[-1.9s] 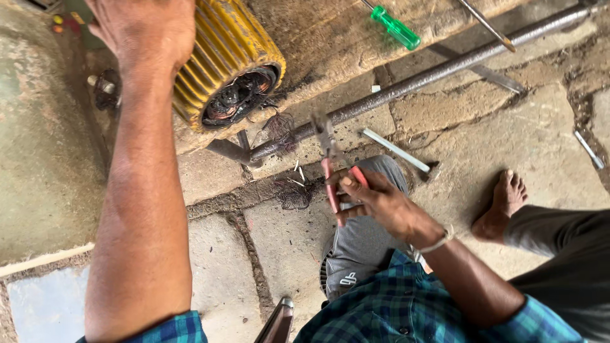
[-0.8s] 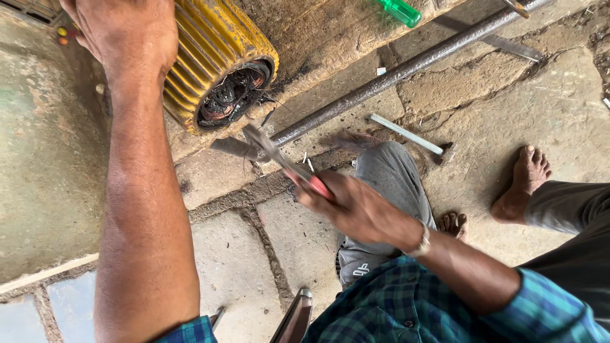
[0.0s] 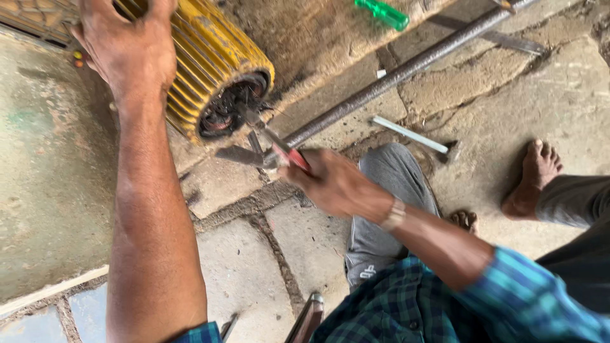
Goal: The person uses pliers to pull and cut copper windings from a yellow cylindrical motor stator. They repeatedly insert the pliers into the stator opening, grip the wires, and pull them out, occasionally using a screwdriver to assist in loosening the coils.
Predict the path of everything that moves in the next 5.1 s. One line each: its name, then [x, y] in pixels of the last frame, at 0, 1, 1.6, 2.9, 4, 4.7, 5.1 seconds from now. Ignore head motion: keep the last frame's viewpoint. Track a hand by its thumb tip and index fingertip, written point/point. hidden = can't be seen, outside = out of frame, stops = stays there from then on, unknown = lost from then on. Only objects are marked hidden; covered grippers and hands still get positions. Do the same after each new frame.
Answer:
yellow ribbed motor stator: [204, 69] [193, 64] [180, 65] [170, 70] [171, 69] [173, 69] [169, 74]
red-handled pliers: [278, 143] [259, 130] [255, 133] [243, 142] [237, 109] [236, 117] [236, 121]
left hand: outside outside [132, 16]/[101, 2] [124, 26]/[89, 6] [127, 6]/outside [126, 14]/[140, 8] [122, 12]/[132, 10]
right hand: [276, 166]/[297, 176] [283, 155]/[284, 139] [288, 160]/[279, 147] [272, 166]/[265, 177] [266, 135]/[264, 129] [259, 146]/[250, 133] [250, 151]/[262, 140]

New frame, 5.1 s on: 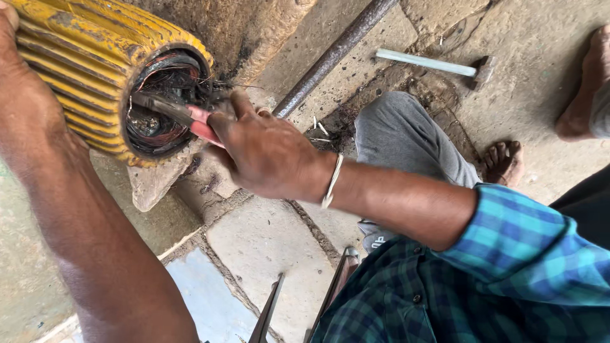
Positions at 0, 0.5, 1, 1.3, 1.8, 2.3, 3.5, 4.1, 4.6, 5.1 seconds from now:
yellow ribbed motor stator: [105, 76] [104, 75] [97, 72] [105, 74] [126, 65] hidden [147, 0] outside outside [153, 20]
red-handled pliers: [189, 116] [180, 109] [187, 114] [183, 111] [191, 120] [265, 90] [249, 91] [258, 81] [262, 67] [256, 94]
left hand: [6, 22]/[27, 11] [9, 30]/[25, 11] [7, 23]/[32, 6] [1, 20]/[26, 1] outside unknown
right hand: [215, 148]/[229, 128] [205, 128]/[224, 115] [217, 145]/[224, 147] [209, 150]/[230, 136] [209, 148]/[244, 159] [301, 117]/[297, 120] [282, 107]/[274, 114] [279, 106]/[269, 97] [279, 90]/[276, 55] [272, 141]/[270, 103]

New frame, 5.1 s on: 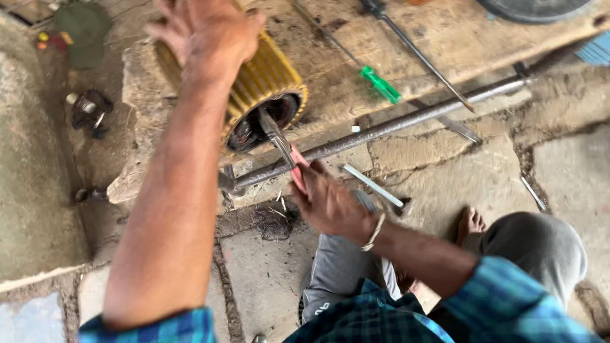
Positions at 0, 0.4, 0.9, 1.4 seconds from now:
yellow ribbed motor stator: [243, 78] [230, 78] [228, 79] [231, 84]
red-handled pliers: [289, 154] [278, 164] [283, 160] [274, 141]
left hand: [264, 21]/outside [243, 28]/outside [240, 23]/outside [246, 24]/outside
right hand: [284, 190]/[295, 164] [282, 177]/[269, 180] [301, 178]/[270, 171] [281, 170]/[287, 153]

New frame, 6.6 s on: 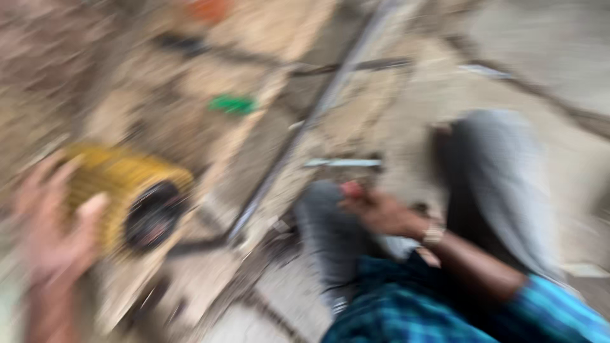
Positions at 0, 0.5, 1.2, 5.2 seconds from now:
yellow ribbed motor stator: hidden [114, 184] [112, 177] [117, 154]
red-handled pliers: [353, 191] [332, 184] [333, 189] [210, 178]
right hand: [349, 210]/[342, 198] [336, 202]/[352, 215] [339, 206]/[357, 219] [231, 202]/[216, 177]

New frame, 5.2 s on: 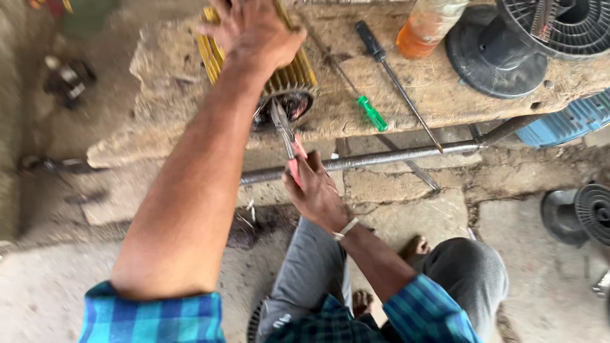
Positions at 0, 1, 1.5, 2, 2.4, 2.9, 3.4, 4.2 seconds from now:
yellow ribbed motor stator: [262, 65] [262, 80] [259, 82] [256, 85] [259, 76] [272, 82] [221, 68] [217, 70]
red-handled pliers: [292, 146] [277, 170] [293, 155] [265, 148] [276, 147] [279, 148] [264, 157] [269, 138]
left hand: [308, 33]/outside [286, 36]/outside unknown
right hand: [287, 177]/[296, 149] [277, 203]/[275, 206] [303, 136]/[268, 145] [260, 180]/[264, 163] [267, 167]/[262, 168] [277, 180]/[287, 154] [258, 184]/[256, 187] [291, 167]/[288, 146]

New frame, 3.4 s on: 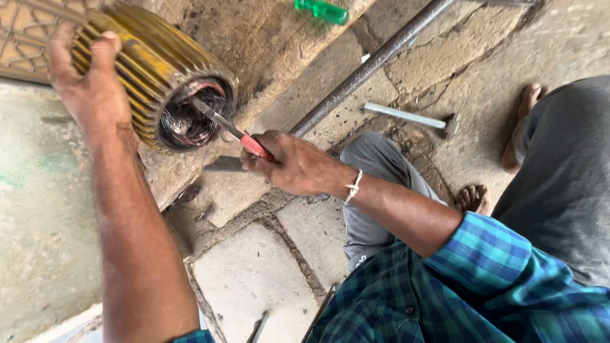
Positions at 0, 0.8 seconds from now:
red-handled pliers: [238, 135] [227, 116]
left hand: [111, 41]/[73, 18] [105, 53]/[62, 39]
right hand: [245, 166]/[254, 165] [268, 129]/[254, 108]

